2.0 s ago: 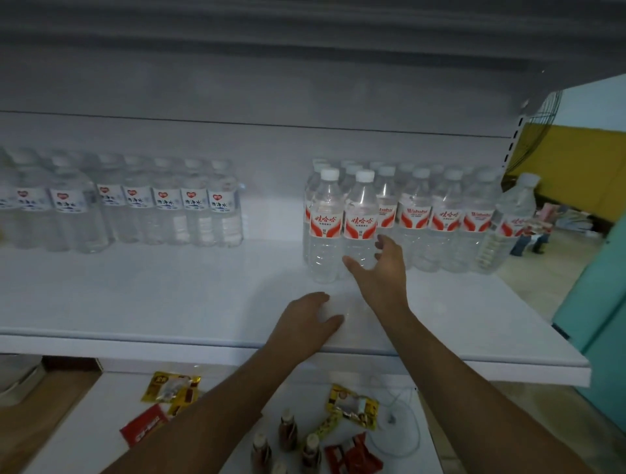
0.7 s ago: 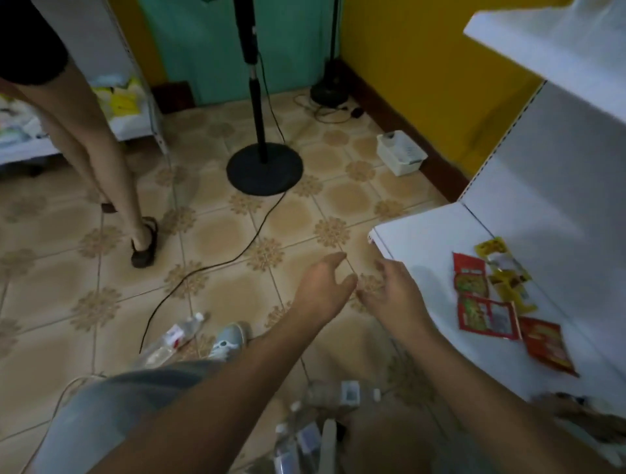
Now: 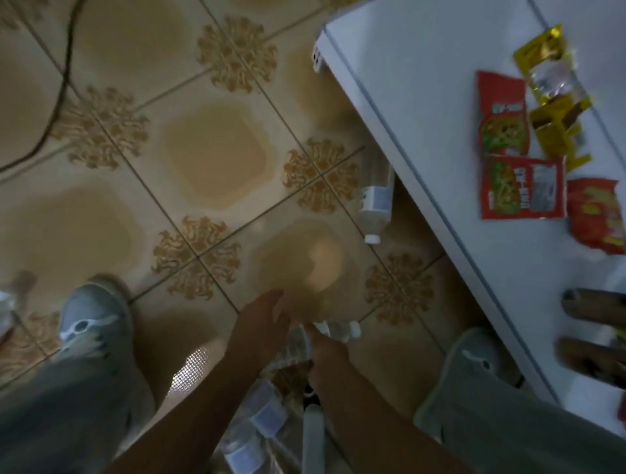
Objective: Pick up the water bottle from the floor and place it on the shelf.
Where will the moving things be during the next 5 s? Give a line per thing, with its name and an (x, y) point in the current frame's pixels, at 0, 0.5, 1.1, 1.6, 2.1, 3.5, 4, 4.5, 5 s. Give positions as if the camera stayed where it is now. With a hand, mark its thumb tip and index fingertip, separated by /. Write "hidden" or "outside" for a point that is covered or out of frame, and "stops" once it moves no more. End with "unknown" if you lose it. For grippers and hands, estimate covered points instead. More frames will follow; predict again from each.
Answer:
water bottle with white heart-logo label: (308, 341) (320, 307) hidden hidden hidden hidden hidden hidden hidden
left hand: (285, 311)/(282, 287) (300, 315)/(310, 301) unknown
right hand: (302, 325)/(309, 337) (310, 309)/(326, 293) unknown

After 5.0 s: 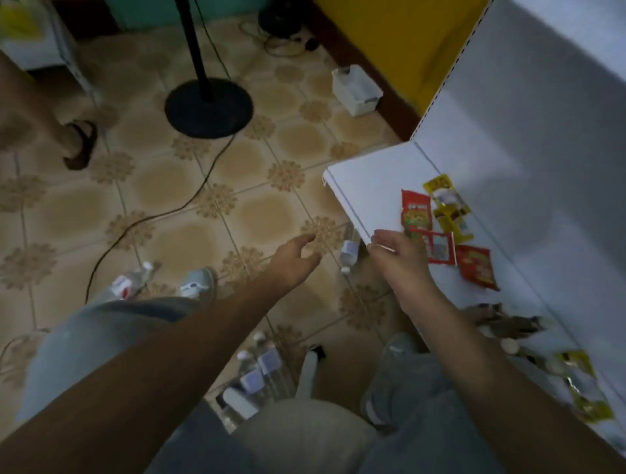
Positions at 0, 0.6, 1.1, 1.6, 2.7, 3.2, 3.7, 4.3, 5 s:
water bottle with white heart-logo label: (272, 366) (272, 366) (269, 356) (298, 250) hidden outside outside outside outside
left hand: (321, 251)/(314, 233) (253, 333)/(248, 331) (254, 346)/(255, 340) (286, 276)/(298, 261) unknown
right hand: (369, 244)/(371, 231) (262, 347)/(270, 339) (266, 361)/(265, 356) (294, 255)/(302, 241) unknown

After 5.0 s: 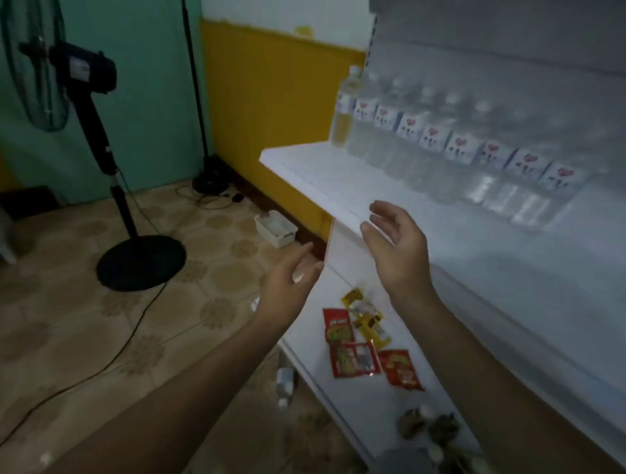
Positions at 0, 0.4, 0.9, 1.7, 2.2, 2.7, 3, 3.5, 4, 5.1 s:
water bottle with white heart-logo label: (285, 378) (285, 378) (282, 377) (228, 366) (294, 233) (578, 226) outside (507, 197) (491, 163) (487, 162)
left hand: (322, 260)/(317, 238) (258, 369)/(253, 356) (257, 399)/(253, 396) (200, 379)/(204, 359) (279, 259)/(294, 219) (584, 289)/(611, 210) (625, 302)/outside (504, 247)/(503, 199) (471, 254)/(472, 217) (168, 231)/(144, 201)
right hand: (365, 223)/(374, 202) (281, 355)/(287, 342) (288, 393)/(279, 374) (223, 361)/(227, 350) (285, 231)/(293, 212) (583, 230)/(595, 194) (613, 235)/outside (503, 187)/(523, 170) (485, 160)/(504, 153) (200, 192)/(229, 169)

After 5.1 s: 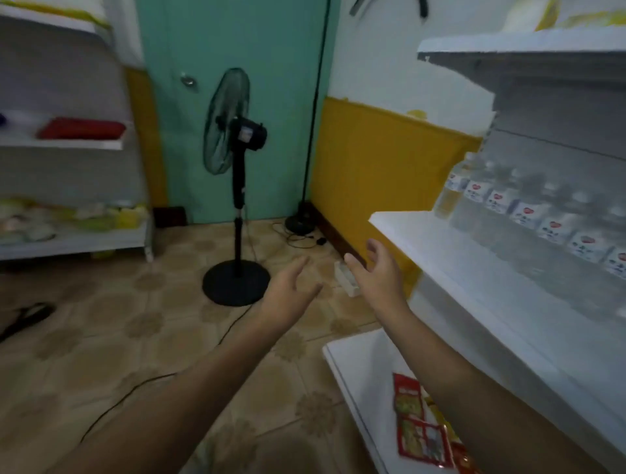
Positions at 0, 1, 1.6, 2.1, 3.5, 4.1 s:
water bottle with red and white label: (101, 460) (101, 460) (118, 439) (195, 323) hidden hidden
left hand: (324, 278)/(308, 251) (92, 441)/(79, 432) (115, 451)/(110, 437) (197, 342)/(190, 319) unknown
right hand: (348, 252)/(368, 237) (99, 450)/(106, 455) (107, 449)/(114, 448) (189, 335)/(193, 326) unknown

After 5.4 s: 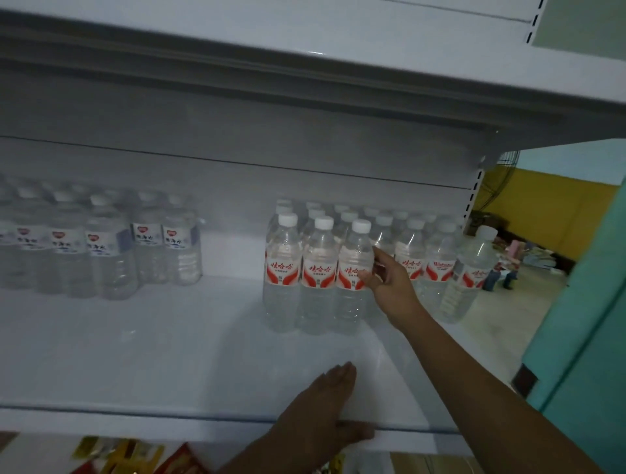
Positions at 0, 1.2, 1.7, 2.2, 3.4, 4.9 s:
right hand: (359, 274)/(364, 247) outside unknown

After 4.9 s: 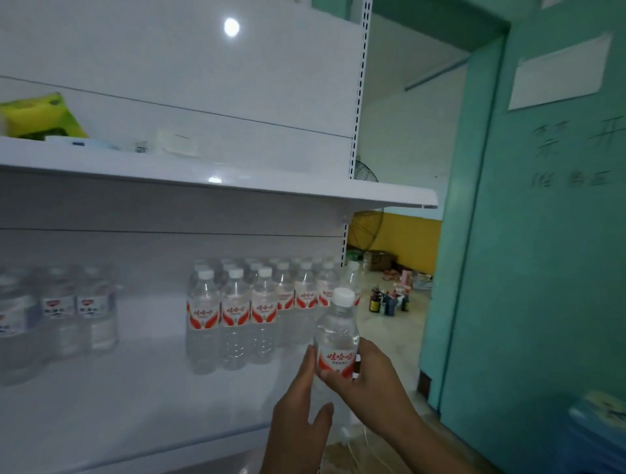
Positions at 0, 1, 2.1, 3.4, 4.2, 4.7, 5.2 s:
water bottle with red and white label: (335, 360) (289, 310) hidden hidden hidden hidden hidden
left hand: (332, 409)/(315, 343) (286, 398)/(277, 371) outside unknown
right hand: (315, 367)/(328, 342) (279, 316)/(291, 303) outside unknown

